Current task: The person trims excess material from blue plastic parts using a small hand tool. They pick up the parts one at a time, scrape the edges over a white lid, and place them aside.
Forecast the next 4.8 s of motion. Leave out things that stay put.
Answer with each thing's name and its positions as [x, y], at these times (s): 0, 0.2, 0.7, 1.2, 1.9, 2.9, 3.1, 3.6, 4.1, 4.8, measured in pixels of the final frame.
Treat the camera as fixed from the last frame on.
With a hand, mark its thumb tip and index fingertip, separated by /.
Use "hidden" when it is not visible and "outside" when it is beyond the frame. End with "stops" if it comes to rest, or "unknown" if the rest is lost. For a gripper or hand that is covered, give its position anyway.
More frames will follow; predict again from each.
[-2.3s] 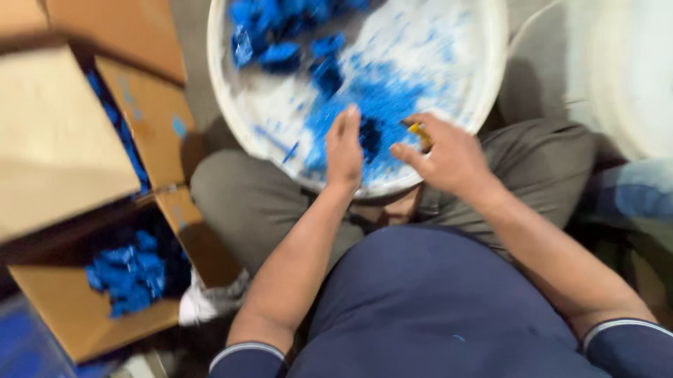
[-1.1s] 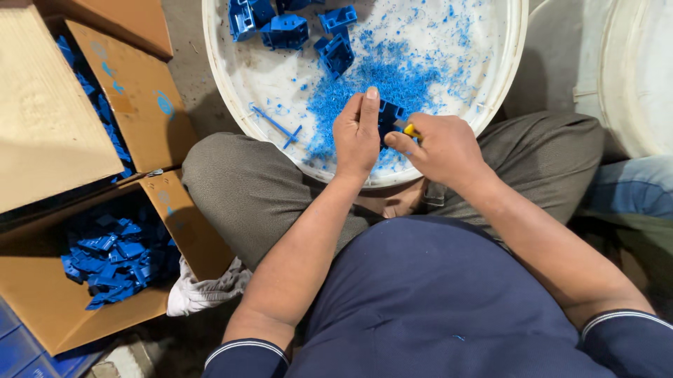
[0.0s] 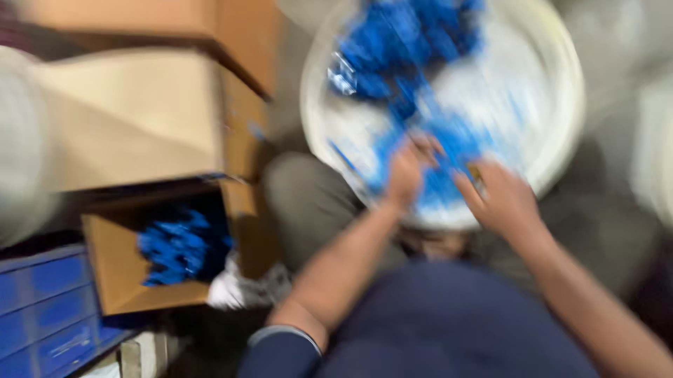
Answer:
blue plastic housing: [433, 160] [442, 169] [444, 169] [446, 171] [440, 167] [437, 178] [438, 177] [439, 178] [435, 185] [424, 179]
yellow utility knife: [475, 173] [475, 181] [465, 176] [462, 180] [470, 173] [456, 179] [454, 181] [456, 182] [452, 188] [558, 159]
left hand: [421, 147]/[427, 152] [436, 168]/[437, 159] [439, 169]/[439, 162] [441, 170]/[439, 163] [437, 150]/[439, 154] [446, 152]/[441, 166] [445, 151]/[441, 166] [447, 153]/[442, 168] [443, 159]/[439, 172] [437, 156]/[433, 158]
right hand: [459, 181]/[470, 171] [442, 188]/[465, 179] [435, 185]/[465, 182] [436, 185]/[461, 185] [437, 188]/[463, 175] [425, 207]/[457, 181] [424, 205]/[457, 181] [425, 205]/[458, 184] [427, 206]/[454, 188] [524, 163]/[588, 110]

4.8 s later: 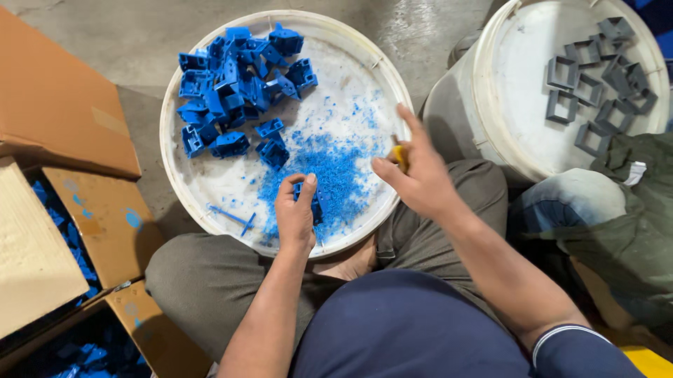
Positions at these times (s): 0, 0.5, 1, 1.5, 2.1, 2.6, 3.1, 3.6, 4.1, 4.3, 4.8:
blue plastic housing: [311, 204] [301, 201] [297, 198] [296, 198] [295, 212] [315, 203] [319, 197] stops
yellow utility knife: [401, 155] [389, 172] [393, 158] [346, 181] [371, 194] [334, 186] [337, 185] [335, 188] [336, 190] [337, 192] [338, 196]
left hand: [313, 179]/[311, 181] [314, 186]/[300, 176] [315, 192]/[297, 175] [313, 194]/[295, 177] [291, 180]/[290, 184] [312, 178]/[309, 184] [320, 168]/[318, 178] stops
right hand: [376, 169]/[405, 106] [366, 179]/[371, 125] [367, 169]/[386, 100] [346, 185]/[337, 164] [325, 205]/[316, 195] [316, 225]/[329, 188] [319, 227]/[337, 185] [321, 227]/[340, 188] [317, 224]/[338, 189] [317, 223]/[338, 189] [316, 223]/[342, 194]

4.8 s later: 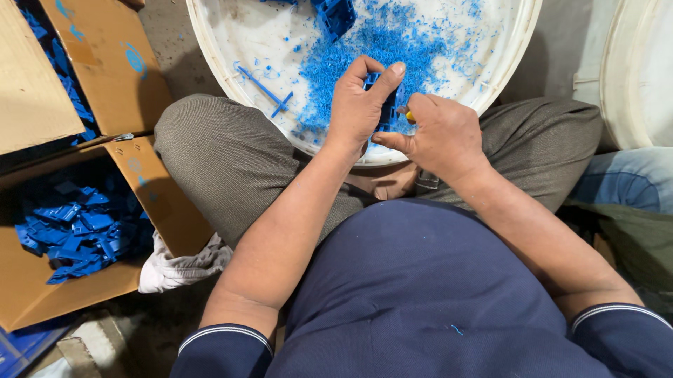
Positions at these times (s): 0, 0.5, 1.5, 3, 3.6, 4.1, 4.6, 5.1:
blue plastic housing: [387, 105] [378, 96] [382, 74] [298, 114] [341, 132] [369, 120] [375, 108] [372, 102]
yellow utility knife: [410, 117] [412, 121] [409, 102] [401, 107] [388, 119] [396, 105] [403, 90] [393, 125]
left hand: [400, 68]/[389, 82] [376, 62]/[370, 73] [371, 53]/[366, 60] [285, 84]/[290, 85] [343, 97]/[346, 98] [361, 86]/[360, 74] [370, 70]/[369, 85] [369, 59]/[366, 80]
right hand: [375, 143]/[413, 116] [380, 130]/[414, 130] [384, 108]/[400, 120] [388, 117]/[380, 84] [362, 155]/[367, 110] [419, 80]/[392, 76] [400, 85]/[409, 88] [394, 124]/[400, 122]

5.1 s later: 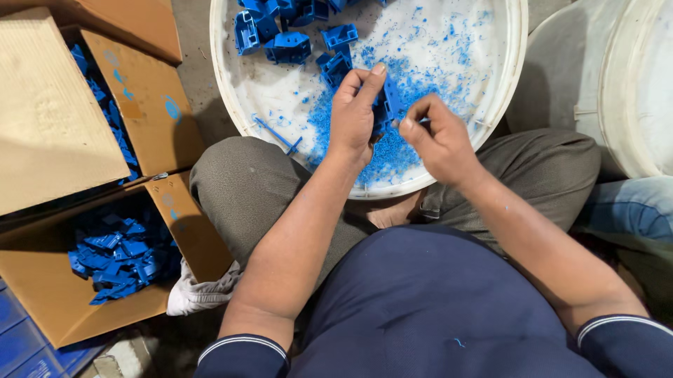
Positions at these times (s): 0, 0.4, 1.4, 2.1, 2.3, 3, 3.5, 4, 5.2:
blue plastic housing: [384, 105] [381, 107] [312, 134] [313, 113] [305, 119] [299, 131] [369, 140] [341, 125] [355, 135]
yellow utility knife: [405, 125] [411, 115] [405, 128] [408, 123] [407, 132] [398, 135] [405, 128] [400, 166] [372, 146]
left hand: [381, 67]/[378, 86] [375, 67]/[375, 85] [312, 99]/[309, 112] [313, 89]/[321, 98] [302, 86]/[314, 95] [295, 114]/[302, 122] [355, 124]/[356, 123] [322, 108]/[331, 112] [341, 117]/[339, 128]
right hand: [406, 124]/[411, 123] [380, 139]/[405, 112] [336, 165]/[362, 149] [359, 148]/[359, 140] [354, 153]/[350, 142] [349, 162]/[352, 160] [378, 135]/[384, 119] [391, 143]/[377, 130] [374, 155]/[374, 151]

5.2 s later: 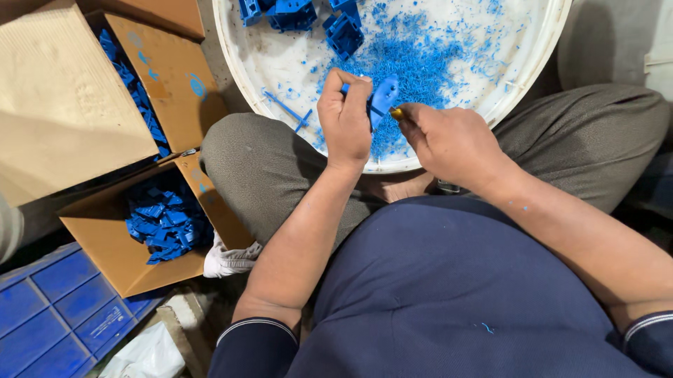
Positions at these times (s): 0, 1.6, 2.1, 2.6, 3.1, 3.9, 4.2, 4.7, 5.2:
blue plastic housing: [380, 101] [374, 112] [364, 107] [354, 102] [370, 100] [376, 102] [380, 103] [378, 96] [386, 108]
yellow utility knife: [400, 113] [400, 119] [378, 137] [409, 123] [408, 120] [406, 118] [401, 134] [416, 116] [399, 135]
right hand: [400, 124]/[403, 118] [403, 133]/[403, 124] [383, 151]/[381, 149] [413, 137]/[403, 119] [410, 135]/[406, 120] [412, 131]/[410, 118] [405, 146]/[402, 128] [419, 131]/[419, 123] [405, 148]/[403, 142]

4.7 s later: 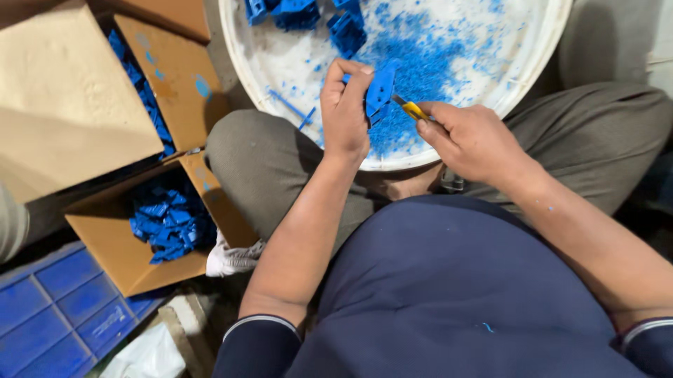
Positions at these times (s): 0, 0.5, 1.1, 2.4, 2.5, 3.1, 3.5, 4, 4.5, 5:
blue plastic housing: [379, 92] [386, 104] [382, 101] [374, 97] [379, 96] [412, 110] [399, 127] [400, 134] [400, 127] [398, 120]
yellow utility knife: [415, 111] [399, 130] [402, 121] [459, 88] [456, 95] [448, 102] [430, 138] [422, 141] [421, 136] [421, 129]
left hand: [367, 70]/[364, 77] [371, 84]/[367, 91] [366, 83]/[365, 89] [367, 101]/[359, 112] [376, 95]/[370, 103] [409, 129]/[408, 98] [413, 159]/[403, 106] [416, 167]/[416, 120] [423, 151]/[416, 114] [429, 143]/[413, 108]
right hand: [419, 125]/[419, 118] [405, 143]/[403, 138] [415, 136]/[411, 121] [445, 100]/[451, 93] [442, 103]/[449, 96] [435, 118]/[443, 126] [435, 142]/[428, 126] [429, 149]/[431, 134] [436, 140]/[429, 126] [435, 139]/[430, 122]

